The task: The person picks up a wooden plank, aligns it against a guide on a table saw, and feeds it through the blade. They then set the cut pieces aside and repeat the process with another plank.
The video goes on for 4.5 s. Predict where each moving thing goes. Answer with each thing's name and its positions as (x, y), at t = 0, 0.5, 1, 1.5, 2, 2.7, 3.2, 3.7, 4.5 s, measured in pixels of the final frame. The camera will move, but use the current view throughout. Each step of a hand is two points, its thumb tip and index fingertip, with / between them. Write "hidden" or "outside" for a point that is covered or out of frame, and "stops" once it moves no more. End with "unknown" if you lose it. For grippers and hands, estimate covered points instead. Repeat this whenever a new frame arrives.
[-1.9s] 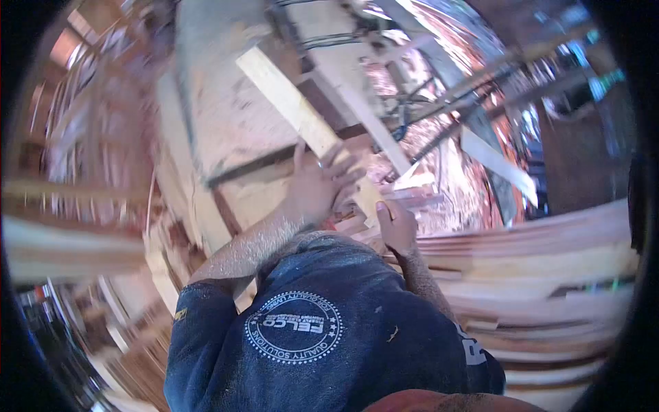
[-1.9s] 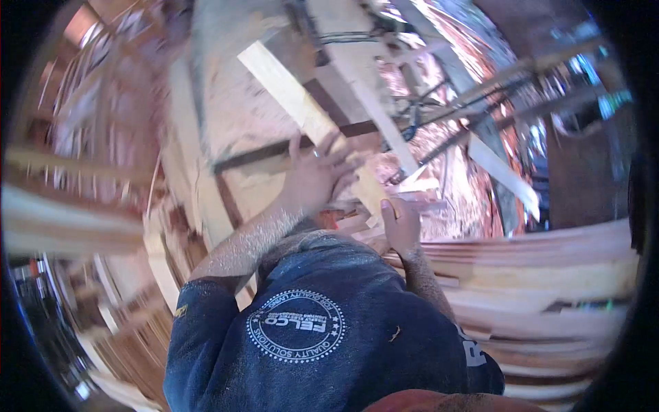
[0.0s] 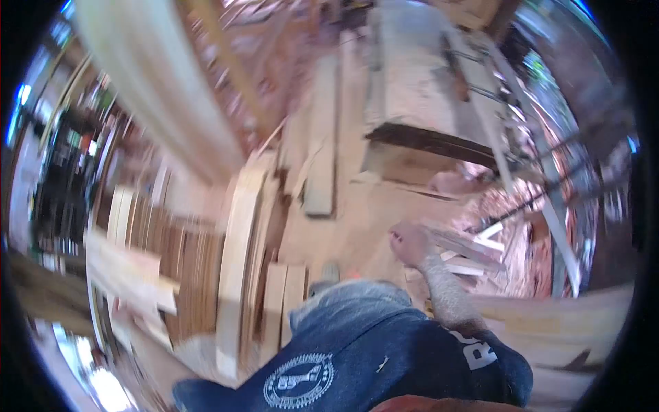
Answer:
pale yellow wooden plank: (132, 274) (182, 316) hidden hidden hidden hidden hidden hidden hidden
dark brown plank with pale edges: hidden hidden hidden hidden hidden (485, 272) (534, 270) (535, 241) (528, 286)
left hand: (120, 294)/(113, 286) (334, 152)/(334, 141) (466, 215)/(466, 211) (431, 234)/(430, 231) (437, 249)/(441, 242) (464, 279)/(460, 280) (482, 253)/(488, 240) (578, 148)/(586, 177) (599, 265)/(598, 287)
right hand: (394, 237)/(393, 229) (445, 299)/(445, 297) (427, 317)/(430, 321) (456, 299)/(452, 302) (435, 314)/(442, 317) (460, 299)/(463, 305) (515, 255)/(514, 252) (516, 228)/(520, 224) (505, 275)/(512, 268)

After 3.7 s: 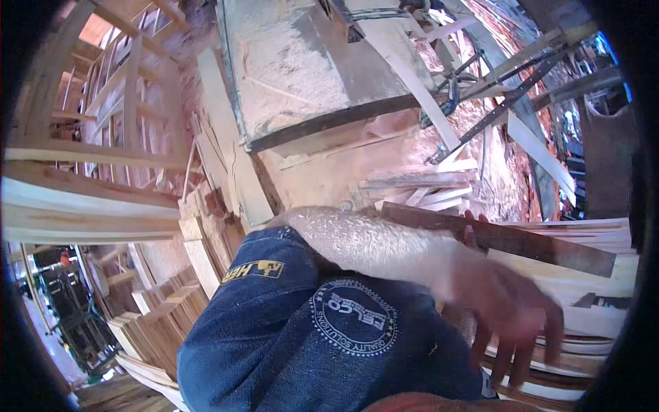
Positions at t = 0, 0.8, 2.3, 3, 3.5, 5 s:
dark brown plank with pale edges: (494, 237) (490, 289) (430, 178) (370, 111) (368, 95) (362, 76)
left hand: (538, 325)/(527, 364) outside (392, 157)/(406, 145) (349, 70)/(349, 59) (349, 53)/(349, 45) (346, 41)/(341, 38)
right hand: (463, 225)/(472, 211) (456, 284)/(466, 271) (501, 236)/(499, 227) (416, 234)/(418, 234) (400, 197)/(402, 191) (395, 172)/(399, 167)

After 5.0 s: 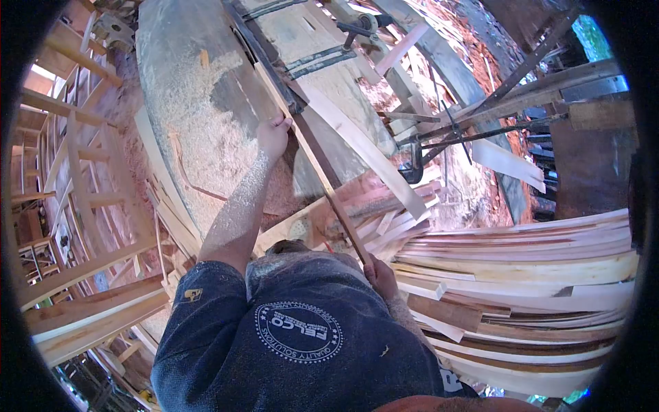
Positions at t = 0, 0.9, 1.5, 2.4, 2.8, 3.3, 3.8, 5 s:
dark brown plank with pale edges: (314, 165) (306, 150) (300, 138) (290, 119) (288, 116) (300, 138) (288, 117) (280, 101)
left hand: (288, 118)/(281, 111) (281, 107)/(282, 104) (276, 98)/(276, 96) (269, 84)/(272, 90) (266, 82)/(265, 81) (303, 144)/(297, 137) (288, 118)/(284, 115) (277, 98)/(274, 99)
right hand: (365, 265)/(367, 252) (358, 255)/(363, 242) (354, 246)/(356, 235) (344, 228)/(347, 217) (342, 222)/(345, 212) (356, 244)/(356, 236) (341, 217)/(341, 213) (327, 196)/(331, 191)

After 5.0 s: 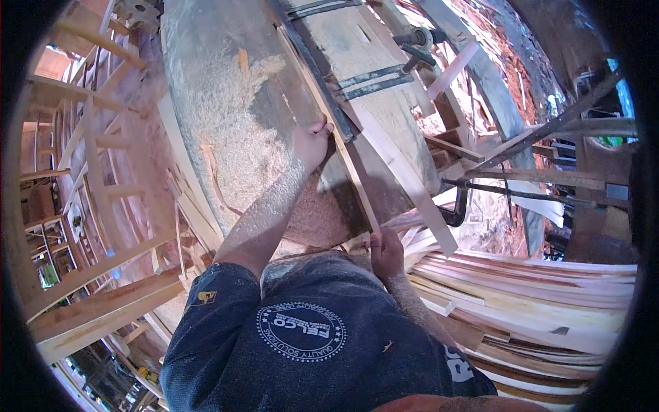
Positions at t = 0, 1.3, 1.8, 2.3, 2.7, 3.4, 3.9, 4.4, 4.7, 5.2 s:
dark brown plank with pale edges: (334, 128) (335, 128) (335, 127) (329, 119) (327, 114) (340, 145) (329, 119) (325, 109) (322, 107) (320, 102)
left hand: (330, 124)/(326, 122) (330, 121)/(325, 116) (327, 117)/(325, 111) (321, 108)/(320, 105) (323, 108)/(326, 110) (340, 150)/(337, 145) (326, 117)/(326, 114) (322, 109)/(320, 107) (319, 103)/(317, 102) (315, 98)/(311, 94)
right hand: (373, 236)/(376, 228) (378, 236)/(378, 234) (374, 230)/(376, 226) (371, 220)/(374, 219) (369, 218)/(372, 218) (382, 257)/(383, 255) (370, 228)/(374, 230) (366, 216)/(370, 218) (364, 212)/(367, 212) (361, 205)/(364, 207)

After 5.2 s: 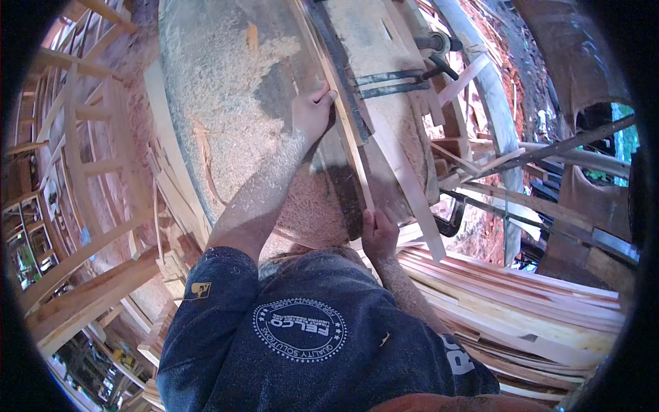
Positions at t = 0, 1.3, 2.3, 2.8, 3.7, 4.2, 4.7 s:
dark brown plank with pale edges: (338, 99) (339, 100) (335, 90) (335, 84) (339, 97) (334, 82) (330, 75)
left hand: (332, 93)/(326, 86) (342, 121)/(340, 119) (335, 101)/(333, 102) (332, 92)/(333, 94) (350, 150)/(349, 145) (344, 128)/(340, 122) (341, 117)/(337, 111)
right hand: (368, 212)/(370, 214) (368, 210)/(369, 209) (363, 190)/(364, 190) (360, 181)/(363, 185) (365, 198)/(366, 198) (360, 176)/(364, 176) (356, 163)/(368, 155)

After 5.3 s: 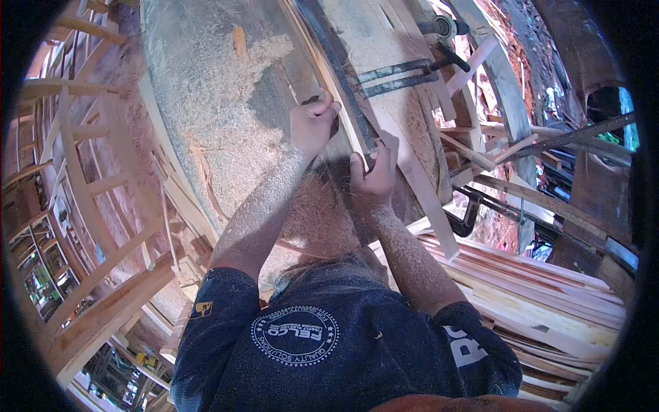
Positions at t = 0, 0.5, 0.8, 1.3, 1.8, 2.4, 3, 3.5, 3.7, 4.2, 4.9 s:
dark brown plank with pale edges: (325, 72) (324, 67) (347, 126) (401, 279) (518, 358) (426, 315) (386, 261) (380, 219) (381, 214) (375, 198) (364, 174)
left hand: (336, 105)/(336, 106) (332, 97)/(332, 93) (361, 165)/(364, 172) (408, 313)/(417, 309) (495, 364)/(509, 354) (434, 332)/(438, 313) (369, 241)/(358, 224) (359, 166)/(347, 147) (357, 156)/(347, 138) (357, 147)/(343, 130) (340, 123)/(328, 108)
right hand: (356, 157)/(377, 141) (356, 156)/(378, 141) (377, 225)/(386, 216) (413, 335)/(418, 328) (475, 362)/(485, 357) (413, 344)/(422, 330) (400, 329)/(402, 316) (401, 308)/(399, 296) (406, 304)/(400, 292) (400, 294)/(394, 283) (392, 279)/(393, 266)

